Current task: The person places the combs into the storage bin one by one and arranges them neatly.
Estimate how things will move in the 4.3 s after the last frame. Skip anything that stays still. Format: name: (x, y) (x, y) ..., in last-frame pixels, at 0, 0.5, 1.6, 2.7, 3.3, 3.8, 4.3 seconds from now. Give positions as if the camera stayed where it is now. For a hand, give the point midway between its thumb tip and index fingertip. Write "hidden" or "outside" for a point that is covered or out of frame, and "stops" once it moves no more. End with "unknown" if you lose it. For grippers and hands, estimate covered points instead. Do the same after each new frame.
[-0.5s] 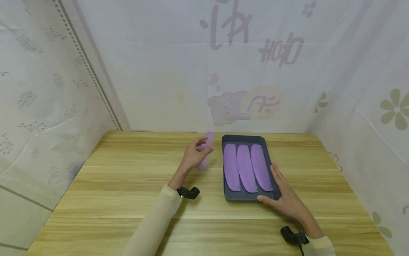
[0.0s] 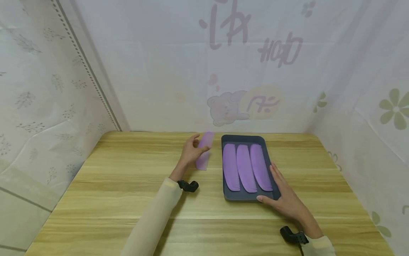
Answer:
purple plastic comb: (204, 151) (204, 151) (202, 150) (208, 154) (212, 156) (219, 161) (228, 166)
left hand: (199, 140) (200, 144) (195, 145) (198, 147) (202, 149) (208, 155) (216, 159)

